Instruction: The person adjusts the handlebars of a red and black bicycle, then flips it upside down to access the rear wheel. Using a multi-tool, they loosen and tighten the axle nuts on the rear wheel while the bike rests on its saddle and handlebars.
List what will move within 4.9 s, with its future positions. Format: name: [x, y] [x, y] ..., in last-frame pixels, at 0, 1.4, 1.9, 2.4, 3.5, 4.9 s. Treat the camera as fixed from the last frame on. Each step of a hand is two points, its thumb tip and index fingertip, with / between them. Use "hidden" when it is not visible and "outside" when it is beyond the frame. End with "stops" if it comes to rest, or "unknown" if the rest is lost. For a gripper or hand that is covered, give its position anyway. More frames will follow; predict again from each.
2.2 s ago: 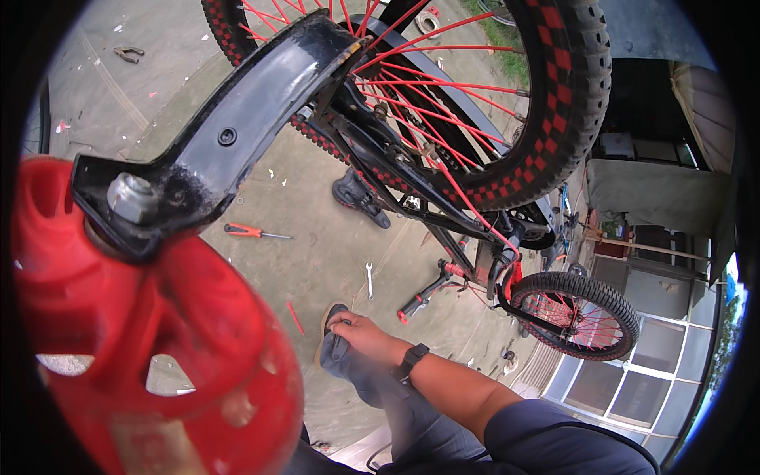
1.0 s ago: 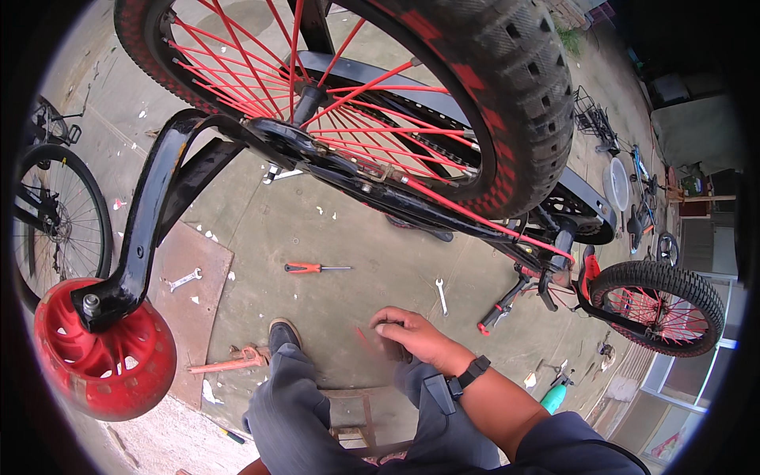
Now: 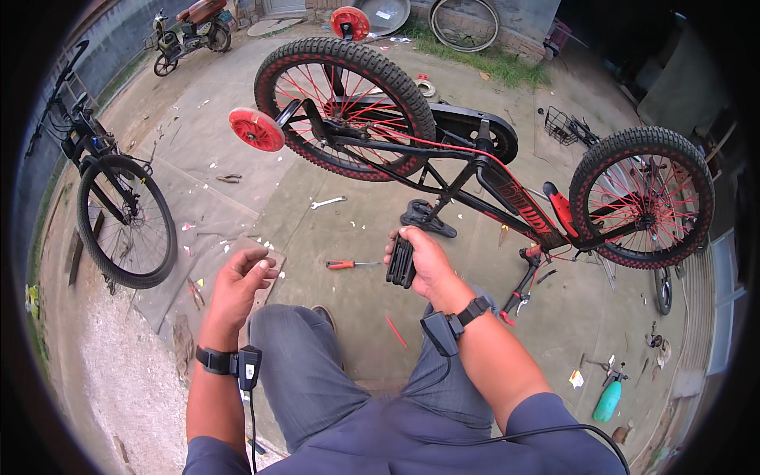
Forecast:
black folding multi-tool: [401, 262] [356, 182] [359, 204] [358, 203] [364, 193] [376, 184]
small silver socket bit: hidden hidden hidden hidden [362, 212] [348, 220]
left hand: [270, 265]/[272, 255] [347, 192]/[341, 184] [352, 221]/[350, 198] [353, 219]/[350, 193] [361, 229]/[356, 213] [365, 217]/[365, 215]
right hand: [408, 229]/[395, 234] [377, 184]/[365, 165] [363, 182]/[349, 184] [360, 178]/[347, 190] [370, 167]/[357, 179] [383, 150]/[362, 159]

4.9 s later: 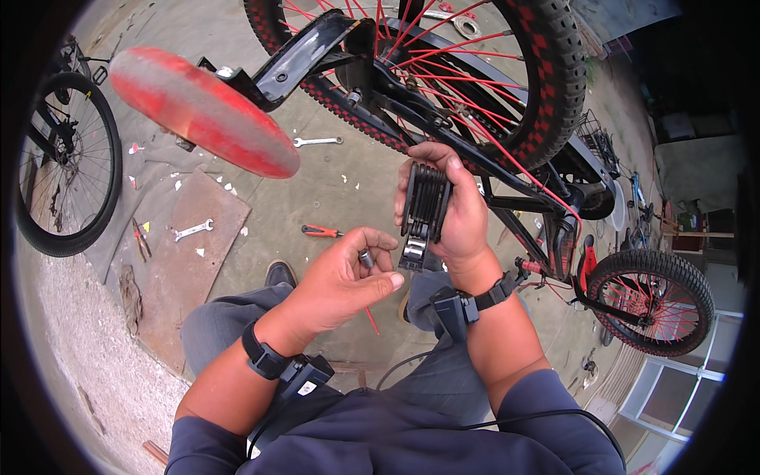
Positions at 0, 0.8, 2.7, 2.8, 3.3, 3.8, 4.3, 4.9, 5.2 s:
black folding multi-tool: [424, 211] [384, 228] [394, 222] [400, 217] [418, 201] [425, 200] [438, 191] [427, 202] [399, 202]
small silver socket bit: [366, 258] hidden [348, 239] [354, 251] [333, 224] [353, 227] [376, 243] [363, 208] [353, 184]
left hand: [397, 270]/[392, 249] [376, 221]/[374, 221] [389, 245]/[377, 224] [388, 258]/[376, 240] [342, 228]/[351, 202] [357, 238]/[360, 210] [372, 247]/[378, 236] [375, 243]/[382, 238] [331, 189]/[335, 182]
right hand: [454, 156]/[410, 152] [400, 193]/[358, 185] [384, 195]/[378, 181] [392, 186]/[386, 178] [422, 185]/[412, 161] [428, 177]/[420, 155] [426, 182]/[432, 151] [412, 201]/[429, 162] [400, 201]/[414, 156]

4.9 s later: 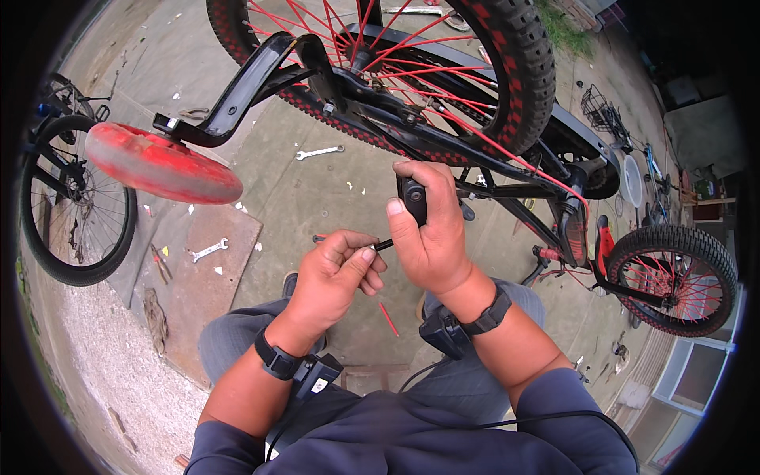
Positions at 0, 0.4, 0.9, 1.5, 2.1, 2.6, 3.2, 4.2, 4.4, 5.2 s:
black folding multi-tool: [412, 202] [386, 205] [363, 216] [339, 217] [348, 213] [345, 215] [333, 214] [345, 217] stops
small silver socket bit: [350, 215] [339, 193] [324, 162] [319, 155] [332, 147] [333, 145] [325, 149] [336, 150] [339, 150] [346, 150]
left hand: [367, 248]/[376, 242] [318, 200]/[324, 193] [342, 204]/[346, 183] [308, 183]/[326, 180] [320, 175]/[337, 172] [324, 176]/[335, 170] [312, 177]/[324, 172] [326, 178]/[335, 173] [330, 180]/[337, 174] [329, 174]/[344, 175]
right hand: [393, 203]/[403, 162] [383, 204]/[394, 157] [370, 209]/[368, 204] [415, 116]/[420, 92] [417, 98]/[422, 101] [406, 110]/[419, 96] [436, 122]/[430, 102] [455, 127]/[451, 122] [449, 125]/[449, 116] [434, 123]/[438, 107]

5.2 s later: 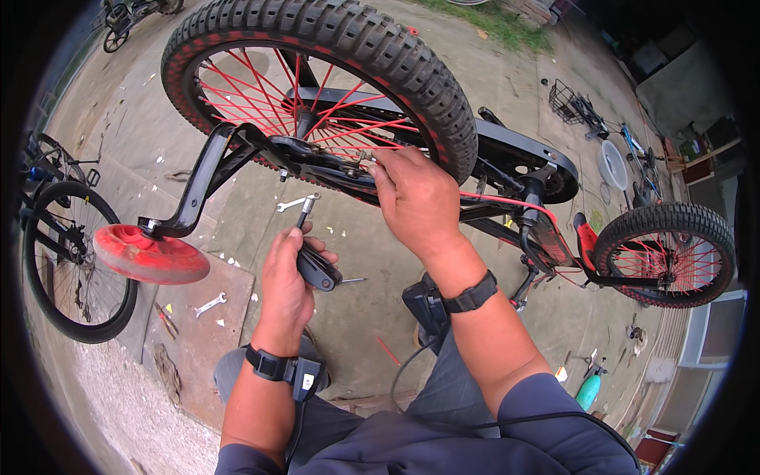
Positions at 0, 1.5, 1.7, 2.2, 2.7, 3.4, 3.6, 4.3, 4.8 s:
black folding multi-tool: [316, 266] [328, 212] [332, 217] [312, 236] [306, 205] [312, 217] [314, 242] [355, 313] [355, 311]
small silver socket bit: [308, 205] [312, 152] [310, 153] [300, 174] [311, 155] [310, 154] [319, 184] hidden hidden
left hand: [295, 230]/[311, 227] [330, 186]/[312, 181] [300, 174]/[324, 179] [287, 199]/[310, 200] [336, 200]/[301, 181] [282, 176]/[323, 177] [290, 200]/[323, 204] [362, 320]/[347, 308] [317, 157]/[314, 159]
right hand: [376, 170]/[378, 154] [349, 160]/[325, 144] [350, 165]/[324, 151] [351, 160]/[324, 143] stops

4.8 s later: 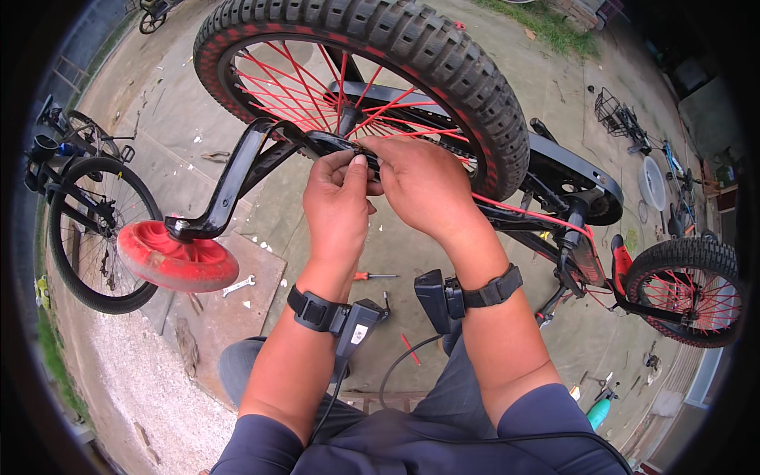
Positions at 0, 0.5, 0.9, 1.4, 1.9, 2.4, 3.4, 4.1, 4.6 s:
left hand: [359, 155]/[356, 157] [359, 153]/[354, 158] [363, 155]/[352, 155] [355, 149]/[358, 161] [359, 151]/[348, 155] [359, 155]/[350, 155] [358, 156]/[354, 142] [360, 165]/[354, 143] [340, 160]/[338, 146]
right hand: [392, 163]/[370, 143] [388, 158]/[370, 151] [393, 163]/[369, 142] [394, 165]/[371, 144] [391, 164]/[369, 141] [386, 158]/[383, 150] [384, 155]/[394, 156] stops

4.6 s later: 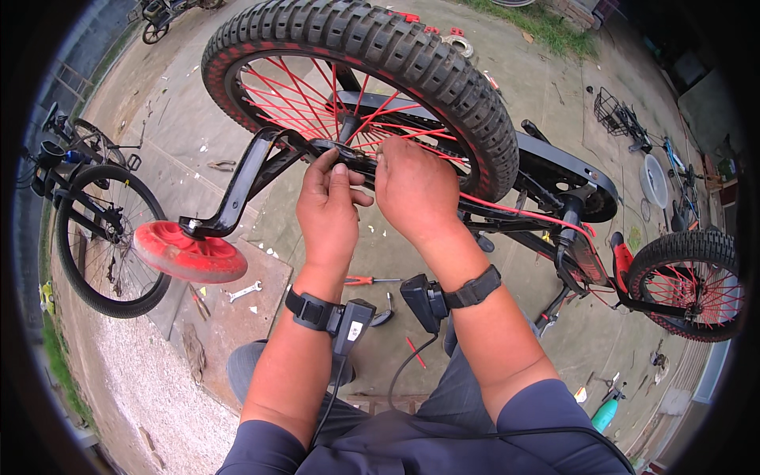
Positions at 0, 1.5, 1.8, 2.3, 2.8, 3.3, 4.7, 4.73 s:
left hand: [341, 166]/[338, 153] [356, 155]/[363, 151] [356, 154]/[363, 150] [359, 155]/[365, 150] [359, 155]/[366, 149] [361, 155]/[367, 156] [345, 150]/[351, 152] [347, 154]/[353, 154]
right hand: [384, 160]/[392, 161] [420, 185]/[421, 166] [423, 176]/[419, 167] [423, 177]/[418, 168] [418, 175]/[409, 153] [389, 173]/[368, 147] [381, 173]/[367, 149] [382, 173]/[368, 149]

